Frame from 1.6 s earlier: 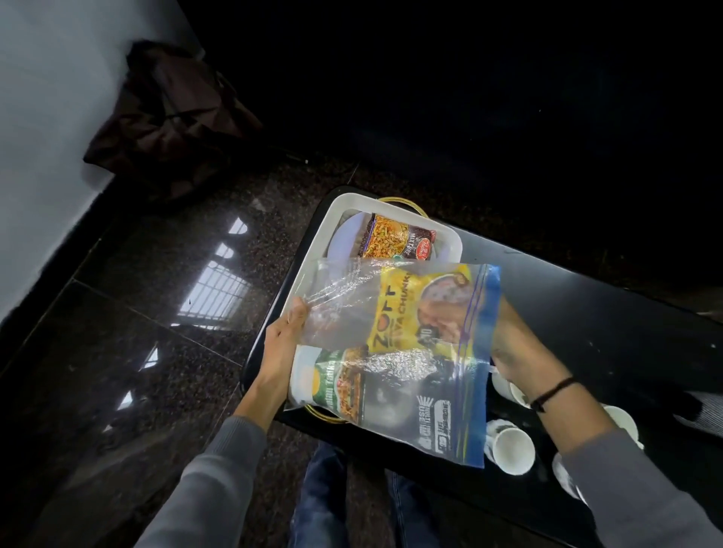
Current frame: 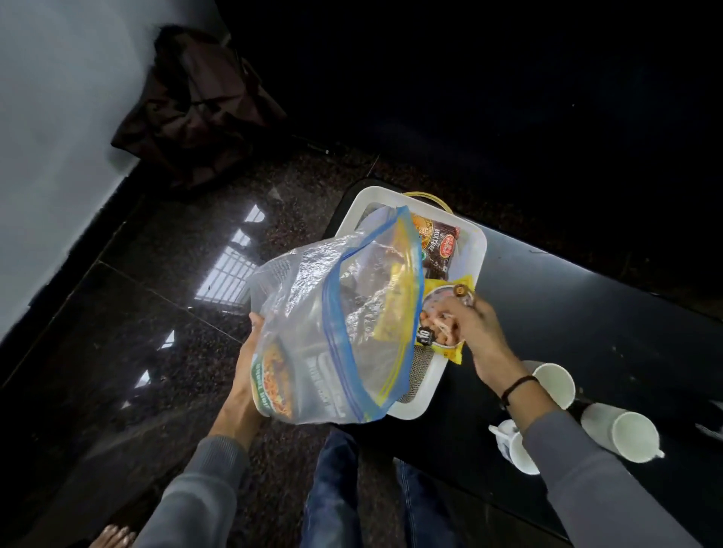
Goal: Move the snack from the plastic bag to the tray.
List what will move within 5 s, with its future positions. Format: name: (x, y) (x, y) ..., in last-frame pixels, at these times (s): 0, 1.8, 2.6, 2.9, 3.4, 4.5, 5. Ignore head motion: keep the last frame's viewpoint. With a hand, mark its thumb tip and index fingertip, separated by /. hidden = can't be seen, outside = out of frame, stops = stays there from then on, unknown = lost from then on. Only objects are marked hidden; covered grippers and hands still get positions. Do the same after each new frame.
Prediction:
clear zip bag with blue seal: (337, 319) (383, 321) (332, 389) (345, 373) (359, 367) (455, 349) (515, 323)
yellow Zoff soya chunks packet: (427, 314) (395, 298) stops
green snack packet: (272, 381) (394, 321) (437, 303) (377, 346) (372, 350) stops
left hand: (263, 315)/(289, 329) (287, 308)/(294, 310) (287, 354)/(298, 351) (291, 345)/(294, 347) (301, 333)/(299, 345) (504, 321)/(515, 313) (678, 363)/(631, 338)
right hand: (438, 304)/(434, 303) (434, 310)/(421, 317) (422, 298)/(444, 297) (391, 351)/(398, 335) (433, 343)/(433, 349) (550, 333)/(548, 281) (661, 382)/(664, 341)

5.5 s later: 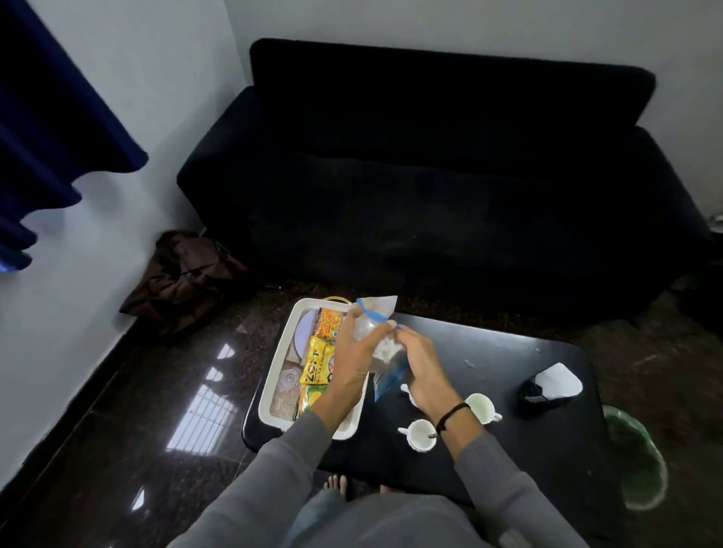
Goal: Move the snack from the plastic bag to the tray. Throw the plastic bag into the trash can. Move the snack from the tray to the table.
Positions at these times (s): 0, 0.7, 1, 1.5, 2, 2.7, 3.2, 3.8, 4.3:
clear zip bag with blue seal: (383, 336) (475, 363) (539, 404) (621, 474) (619, 457) (604, 445) (604, 445) hidden hidden
left hand: (393, 323)/(378, 315) (482, 338)/(483, 346) (595, 381)/(580, 392) (697, 464)/(664, 457) (662, 447)/(655, 445) (643, 435)/(638, 433) (550, 418)/(547, 409) (350, 368)/(351, 361) (314, 328)/(312, 330)
right hand: (390, 334)/(376, 327) (486, 344)/(499, 328) (600, 388)/(584, 390) (722, 473)/(692, 475) (692, 449)/(685, 461) (654, 447)/(647, 447) (560, 424)/(554, 426) (370, 369)/(366, 369) (350, 329)/(357, 331)

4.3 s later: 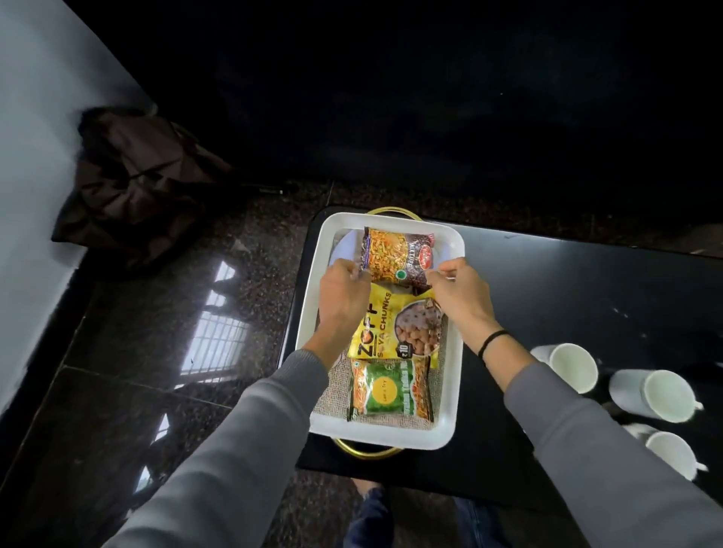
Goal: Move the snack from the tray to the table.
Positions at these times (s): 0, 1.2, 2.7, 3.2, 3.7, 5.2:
yellow Zoff soya chunks packet: (396, 324) (396, 324) (396, 324) (401, 322) (402, 282) (591, 283)
brown Mixture snack packet: (398, 258) (516, 255) (509, 271) stops
left hand: (365, 269)/(359, 270) (515, 260)/(499, 243) (463, 292)/(464, 267) (394, 326)/(367, 326) (395, 270)/(386, 271) (576, 285)/(563, 282)
right hand: (429, 268)/(437, 269) (539, 236)/(530, 227) (487, 280)/(492, 277) (421, 306)/(430, 294) (419, 319)/(421, 309) (609, 272)/(608, 282)

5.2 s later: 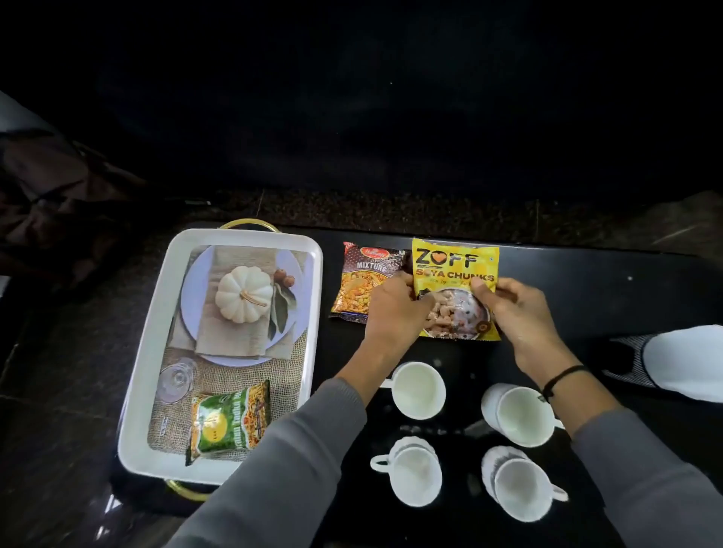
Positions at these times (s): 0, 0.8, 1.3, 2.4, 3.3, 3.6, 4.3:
yellow Zoff soya chunks packet: (455, 289) (444, 293) (437, 290) stops
green snack packet: (228, 421) (228, 421) (228, 421) (251, 389) (474, 297) (523, 297) (524, 295)
left hand: (430, 294)/(422, 291) (398, 299)/(402, 289) (296, 337)/(294, 323) (207, 367)/(211, 365) (461, 292)/(451, 267) (515, 296)/(502, 270) (498, 300)/(500, 278)
right hand: (470, 277)/(472, 288) (461, 282)/(480, 283) (310, 326)/(316, 326) (209, 382)/(237, 368) (481, 321)/(475, 300) (528, 311)/(526, 298) (538, 307)/(557, 287)

